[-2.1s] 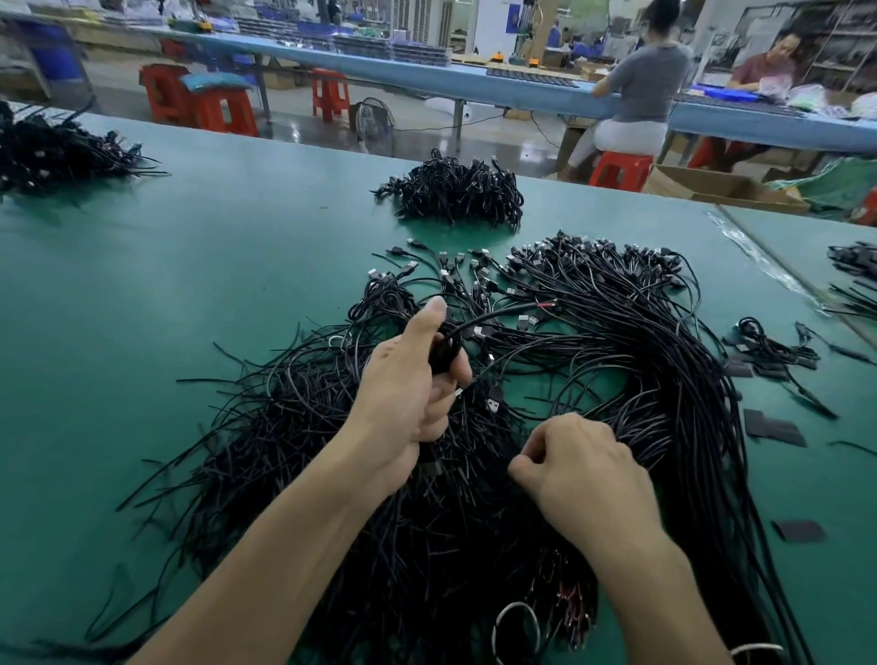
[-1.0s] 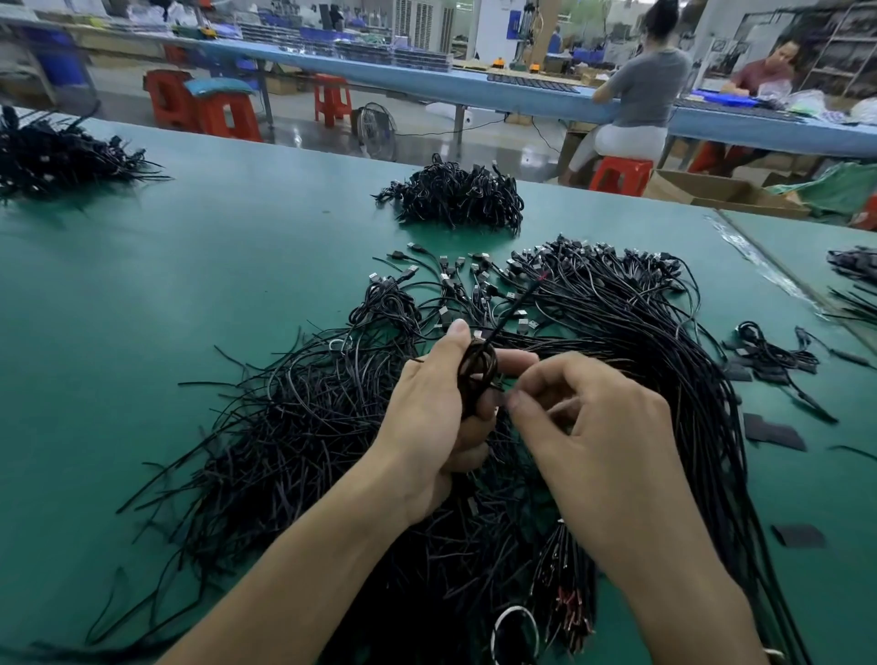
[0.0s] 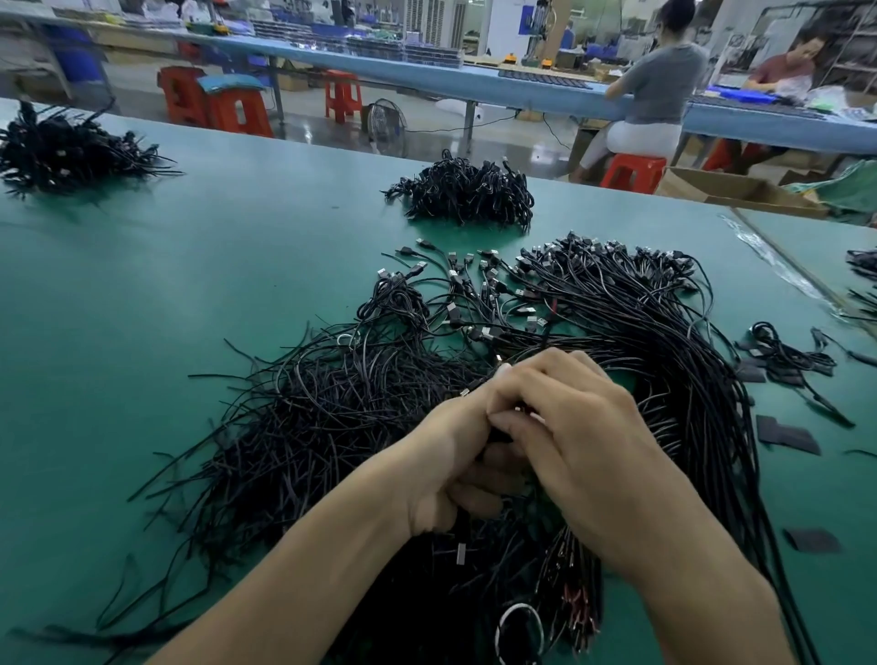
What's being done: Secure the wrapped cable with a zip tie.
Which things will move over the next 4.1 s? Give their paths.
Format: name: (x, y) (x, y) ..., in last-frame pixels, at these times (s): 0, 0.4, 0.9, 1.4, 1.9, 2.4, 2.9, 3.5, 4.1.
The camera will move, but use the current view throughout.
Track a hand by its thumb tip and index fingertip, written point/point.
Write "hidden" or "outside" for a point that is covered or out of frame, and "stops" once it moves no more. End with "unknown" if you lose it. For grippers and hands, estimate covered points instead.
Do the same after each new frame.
black USB cable: (499, 428) (501, 427) (481, 503) (527, 355) (516, 361) (545, 374) (513, 361) (522, 401) (523, 363)
thin black tie: (499, 404) (496, 410) (530, 381) (564, 351) (541, 374) (561, 358) (535, 362) (545, 370) (537, 366)
left hand: (518, 372)/(501, 448) (563, 515)/(556, 469) (551, 460)/(544, 436) (548, 377)/(550, 341) (487, 344)/(525, 310) (562, 405)/(525, 358) (482, 356)/(491, 345) (545, 388)/(507, 355) (513, 338)/(517, 347)
right hand: (498, 416)/(496, 432) (500, 427)/(486, 395) (520, 406)/(509, 414) (556, 349)/(545, 361) (524, 371)/(507, 392) (556, 359)/(545, 373) (512, 368)/(507, 373) (532, 375)/(523, 380) (527, 373)/(518, 371)

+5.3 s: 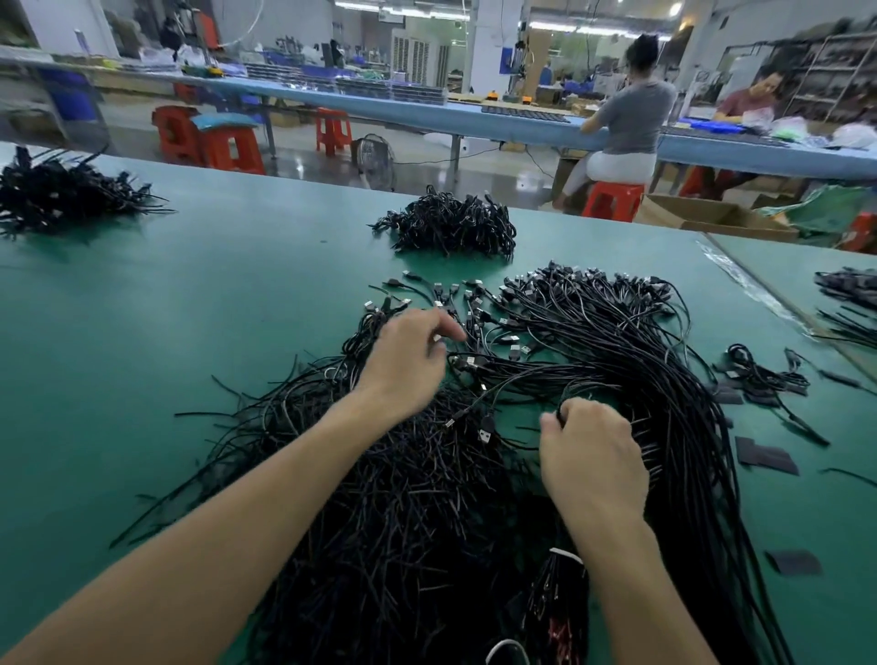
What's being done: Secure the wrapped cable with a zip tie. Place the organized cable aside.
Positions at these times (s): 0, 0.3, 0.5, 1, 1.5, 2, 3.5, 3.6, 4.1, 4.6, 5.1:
black USB cable: (528, 391) (485, 438) (500, 431) (500, 384) (498, 297) (499, 319) (466, 411) (477, 387) (506, 445) (447, 414) (482, 481)
left hand: (438, 346)/(464, 335) (535, 425)/(573, 412) (527, 376)/(511, 409) (461, 333)/(436, 383) (418, 244)/(384, 299) (378, 326)/(417, 399) (498, 401)/(434, 413) (475, 364)/(419, 395) (588, 505)/(520, 597) (473, 357)/(496, 407) (540, 401)/(562, 509)
right hand: (546, 407)/(556, 424) (443, 443)/(484, 507) (485, 456)/(548, 528) (607, 400)/(577, 426) (680, 345)/(639, 371) (660, 365)/(609, 393) (483, 414)/(472, 382) (520, 400)/(509, 393) (538, 387)/(520, 399) (478, 444)/(468, 478) (502, 405)/(479, 437)

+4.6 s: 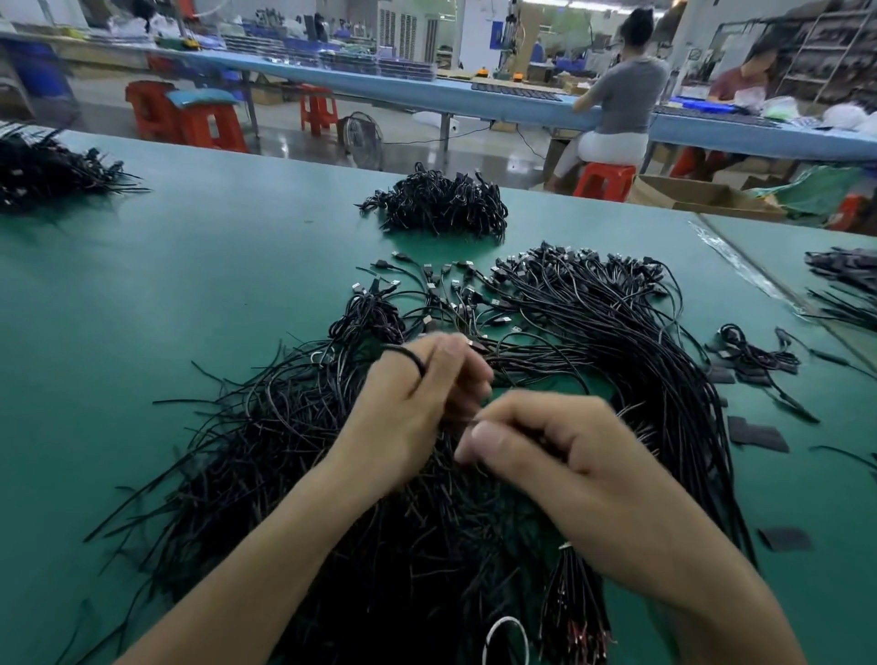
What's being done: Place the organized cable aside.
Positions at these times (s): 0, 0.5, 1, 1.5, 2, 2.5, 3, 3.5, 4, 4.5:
black USB cable: (438, 398) (476, 467) (434, 384) (466, 436) (432, 379) (460, 460) (458, 500) (476, 473) (493, 431) (409, 349)
left hand: (465, 337)/(490, 390) (537, 382)/(561, 496) (445, 313)/(498, 343) (512, 354)/(491, 465) (436, 308)/(489, 314) (515, 369)/(476, 507) (552, 442)/(487, 505) (484, 437)/(512, 467) (512, 354)/(519, 465) (408, 293)/(416, 380)
right hand: (472, 428)/(462, 464) (497, 387)/(472, 421) (476, 429)/(473, 468) (519, 383)/(508, 415) (447, 456)/(440, 484) (491, 431)/(507, 428) (527, 452)/(529, 443) (491, 439)/(507, 430) (499, 403)/(508, 408) (473, 451)/(485, 450)

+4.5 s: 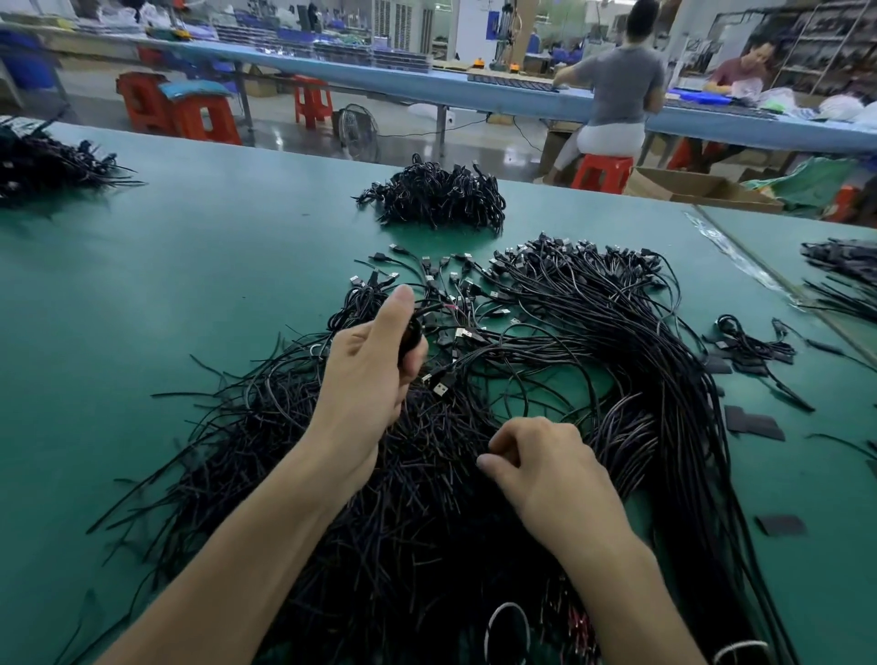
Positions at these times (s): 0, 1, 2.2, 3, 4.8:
black USB cable: (410, 340) (468, 400) (461, 368) (476, 429) (467, 424)
thin black tie: hidden (498, 360) (455, 395) hidden (501, 376)
left hand: (408, 283)/(417, 371) (485, 362)/(528, 353) (445, 312)/(511, 364) (488, 356)/(466, 445) (505, 396)/(511, 419)
right hand: (473, 442)/(485, 441) (501, 361)/(495, 375) (460, 409)/(452, 413) (456, 429)/(465, 438) (500, 389)/(502, 360)

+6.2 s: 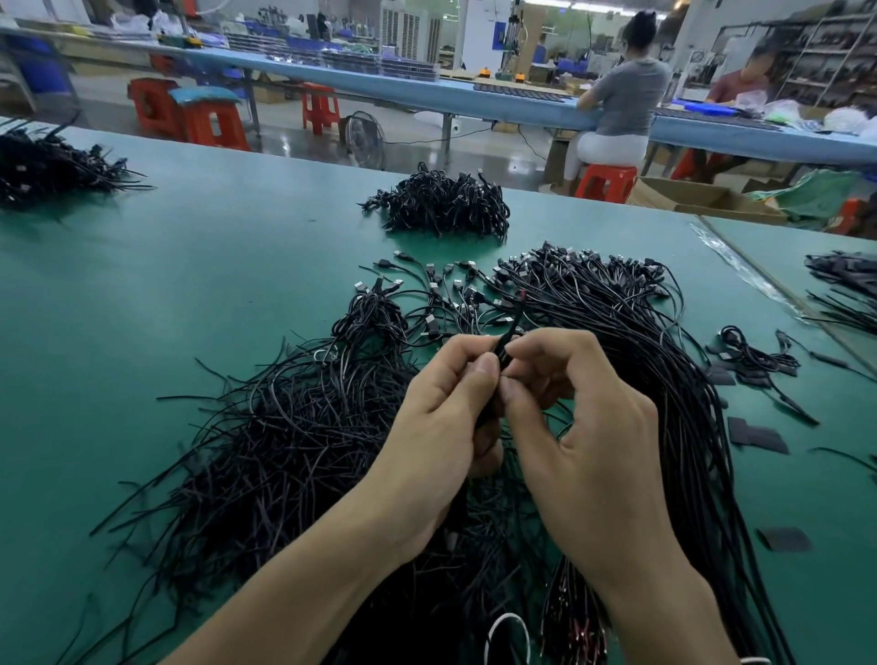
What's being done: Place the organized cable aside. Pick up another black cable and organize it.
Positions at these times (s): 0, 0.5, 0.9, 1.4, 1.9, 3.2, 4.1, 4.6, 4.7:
black USB cable: (493, 384) hidden hidden hidden hidden (508, 380) (485, 387) (523, 391) (522, 385)
thin black tie: (503, 370) (516, 356) (532, 361) (516, 367) (510, 374) (525, 383) (518, 395) (534, 387) (536, 386)
left hand: (502, 359)/(516, 386) (498, 359)/(511, 363) unknown
right hand: (498, 381)/(502, 354) (509, 360)/(543, 347) (523, 379)/(538, 363) (505, 374)/(539, 347) (489, 401)/(503, 383) (501, 390)/(540, 388) (484, 409)/(527, 407) (522, 387)/(562, 394) (519, 389)/(558, 394)

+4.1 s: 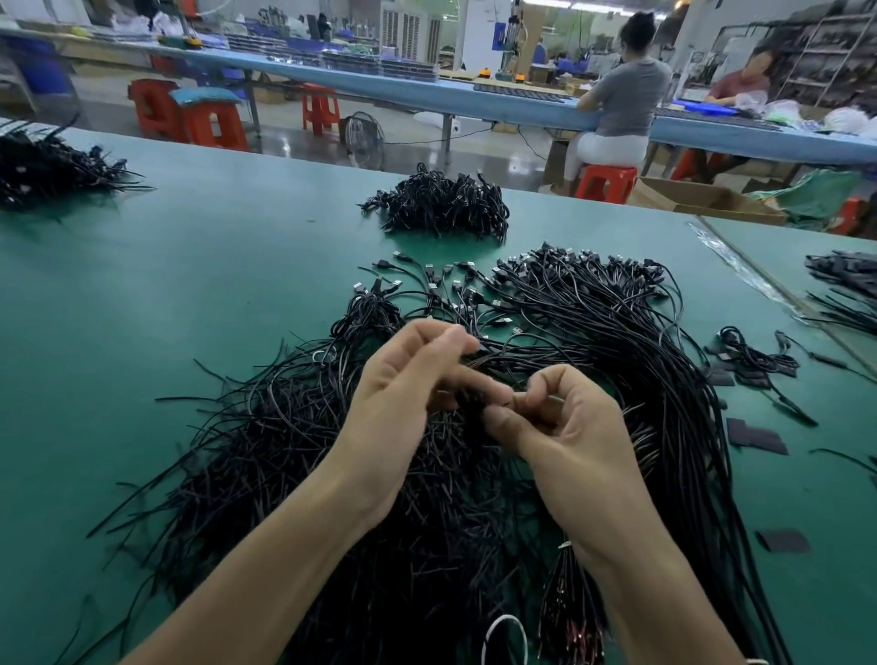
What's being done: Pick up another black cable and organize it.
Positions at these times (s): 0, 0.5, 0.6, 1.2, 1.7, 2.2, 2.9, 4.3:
black USB cable: (477, 391) (517, 394) (516, 387) (381, 308) stops
black USB cable: hidden hidden hidden (499, 369) (516, 378) (496, 424) (512, 363) (441, 410)
thin black tie: (515, 396) (532, 389) (533, 387) hidden hidden hidden hidden hidden
left hand: (466, 343)/(481, 351) (529, 417)/(510, 439) (517, 412)/(506, 437) (382, 310)/(373, 330) (510, 378)/(511, 374) (486, 415)/(526, 383) (489, 327)/(449, 390) (444, 312)/(491, 333)
right hand: (481, 411)/(524, 408) (520, 388)/(559, 395) (516, 390)/(556, 396) (537, 392)/(562, 334) (530, 368)/(528, 381) (507, 412)/(519, 446) (600, 390)/(591, 400) (435, 452)/(458, 477)

